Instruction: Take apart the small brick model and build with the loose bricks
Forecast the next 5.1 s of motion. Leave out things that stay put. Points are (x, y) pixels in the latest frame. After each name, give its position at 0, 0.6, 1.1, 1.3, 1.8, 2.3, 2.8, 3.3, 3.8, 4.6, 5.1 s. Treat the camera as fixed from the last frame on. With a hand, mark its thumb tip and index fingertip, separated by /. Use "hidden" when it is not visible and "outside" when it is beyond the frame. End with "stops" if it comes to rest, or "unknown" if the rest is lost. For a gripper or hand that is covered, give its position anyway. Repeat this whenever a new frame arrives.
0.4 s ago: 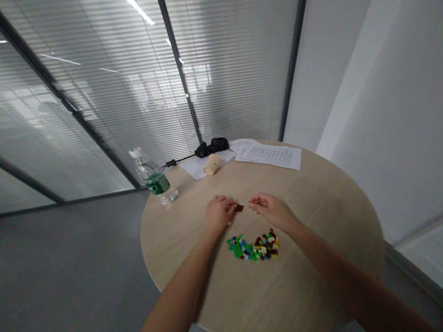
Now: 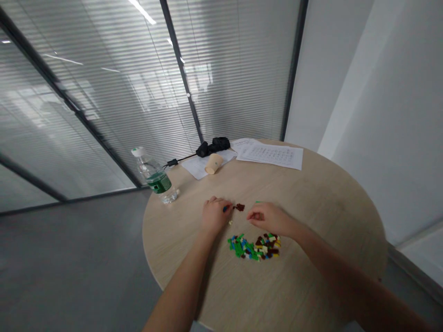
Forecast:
small green brick: (248, 219) (246, 222) (262, 203) (261, 203) hidden hidden hidden hidden hidden hidden hidden
small green brick: hidden hidden hidden hidden (239, 240) (246, 212) (263, 197) (262, 203) (262, 201) hidden hidden
left hand: (232, 207)/(233, 207) (234, 204)/(235, 205) (235, 222)/(241, 222) (235, 232)/(241, 233) (237, 243)/(241, 242) (244, 214)/(246, 214) (242, 215)/(244, 212) (241, 234)/(245, 236) (241, 240)/(246, 241) (243, 218)/(244, 221) (244, 218)/(245, 219)
right hand: (251, 220)/(247, 222) (249, 220)/(247, 222) (263, 202)/(261, 203) (263, 203)/(261, 203) (259, 203)/(257, 203) (244, 215)/(246, 212) (263, 199)/(261, 198) (263, 203)/(261, 203) (265, 200)/(261, 201) (247, 213)/(245, 210) (242, 218)/(243, 211)

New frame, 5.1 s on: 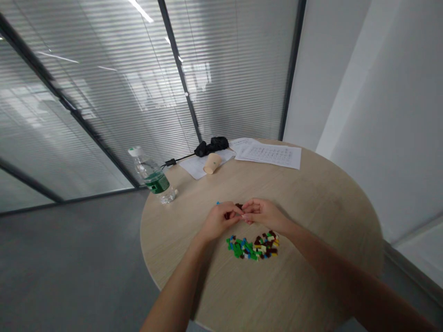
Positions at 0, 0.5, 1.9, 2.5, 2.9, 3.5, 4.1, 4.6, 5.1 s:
small cream brick: (242, 217) (229, 222) hidden hidden hidden (229, 224) stops
small blue brick: hidden hidden hidden (253, 238) (254, 238) (219, 207) hidden hidden hidden
left hand: (243, 218)/(244, 219) (225, 223)/(228, 224) (232, 217)/(238, 217) (248, 233)/(249, 233) (254, 239)/(256, 241) (216, 208)/(217, 208) (222, 208)/(223, 208) (237, 235)/(243, 237) (244, 242)/(249, 242)
right hand: (241, 218)/(242, 211) (243, 239)/(239, 242) (242, 230)/(238, 228) (259, 202)/(258, 203) (258, 201)/(257, 201) (251, 234)/(248, 236) (251, 239)/(249, 242) (261, 205)/(261, 208) (258, 204)/(258, 206)

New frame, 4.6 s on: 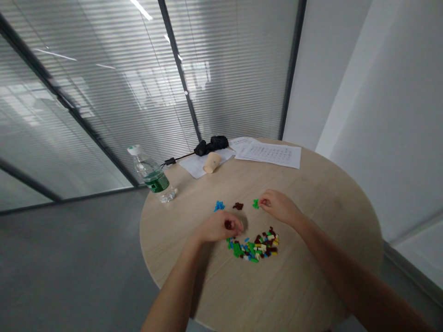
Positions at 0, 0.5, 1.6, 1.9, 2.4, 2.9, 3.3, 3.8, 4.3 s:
small brown brick: hidden hidden (255, 240) (251, 223) (247, 209) (240, 206) hidden hidden hidden
small brown brick: hidden hidden hidden (257, 237) (257, 237) (257, 237) (254, 235) (251, 232) (247, 209)
left hand: (237, 234)/(242, 236) (244, 241)/(249, 241) (226, 209)/(227, 209) (218, 206)/(218, 207) (248, 214)/(249, 211) (239, 205)/(240, 205) (236, 206)/(237, 205) (235, 204)/(236, 204) (246, 212)/(247, 212)
right hand: (261, 204)/(261, 207) (258, 204)/(258, 205) (259, 239)/(254, 240) (254, 224)/(251, 225) (247, 212)/(248, 207) (250, 216)/(248, 214) (257, 238)/(253, 237) (255, 233)/(253, 234) (249, 211)/(247, 211)

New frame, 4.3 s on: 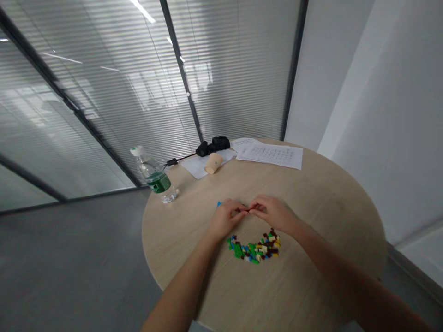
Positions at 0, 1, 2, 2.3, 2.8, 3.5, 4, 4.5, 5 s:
small brown brick: (248, 210) (239, 206) hidden hidden hidden hidden hidden hidden hidden
left hand: (248, 213)/(248, 213) (237, 204)/(237, 202) (248, 210)/(247, 208) (239, 206)/(240, 204) (240, 207)/(241, 204) (238, 208)/(240, 205) (247, 210)/(248, 208) (236, 204)/(237, 204) (237, 205)/(238, 204)
right hand: (250, 212)/(249, 212) (267, 237)/(266, 238) (251, 209)/(249, 206) (259, 217)/(259, 218) (276, 230)/(269, 232) (265, 218)/(264, 219) (246, 208)/(248, 212) (257, 215)/(255, 216) (281, 235)/(276, 234)

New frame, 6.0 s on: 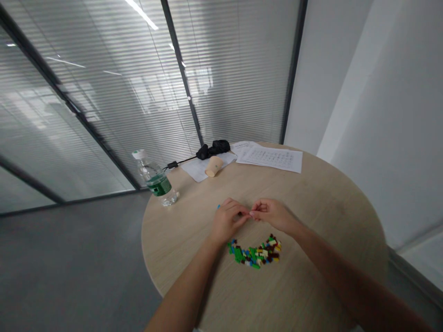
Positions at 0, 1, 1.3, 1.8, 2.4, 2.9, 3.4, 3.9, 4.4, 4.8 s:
small brown brick: (251, 214) (239, 209) hidden hidden hidden hidden hidden hidden hidden hidden
small green brick: hidden hidden hidden hidden hidden (266, 240) (262, 222) (256, 209) hidden hidden
left hand: (251, 216)/(249, 216) (237, 207)/(237, 208) (237, 206)/(237, 207) (241, 211)/(242, 214) (236, 229)/(241, 230) (236, 241)/(240, 242) (237, 245)/(239, 246) (239, 230)/(241, 233) (239, 217)/(240, 217) (235, 214)/(235, 215)
right hand: (248, 215)/(253, 213) (270, 231)/(265, 232) (271, 241)/(269, 242) (262, 212)/(263, 215) (261, 208)/(261, 207) (270, 242)/(268, 242) (263, 222)/(265, 225) (257, 211)/(258, 215) (251, 216)/(249, 217) (253, 216)/(251, 218)

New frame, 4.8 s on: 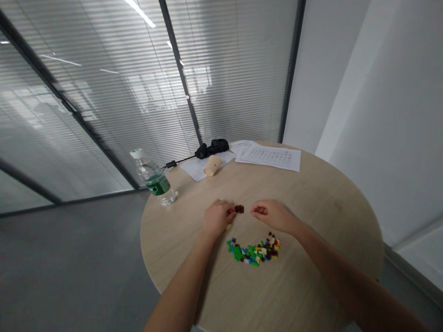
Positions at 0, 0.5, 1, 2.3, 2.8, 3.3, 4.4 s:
left hand: (234, 213)/(234, 214) (232, 211)/(232, 213) (241, 217)/(241, 218) (239, 214)/(235, 213) (241, 214)/(241, 216) (236, 221)/(239, 222) (235, 243)/(241, 246)
right hand: (252, 215)/(250, 217) (271, 236)/(271, 236) (264, 225)/(264, 230) (256, 247)/(254, 245) (253, 232)/(251, 235) (243, 224)/(243, 226) (254, 254)/(247, 255)

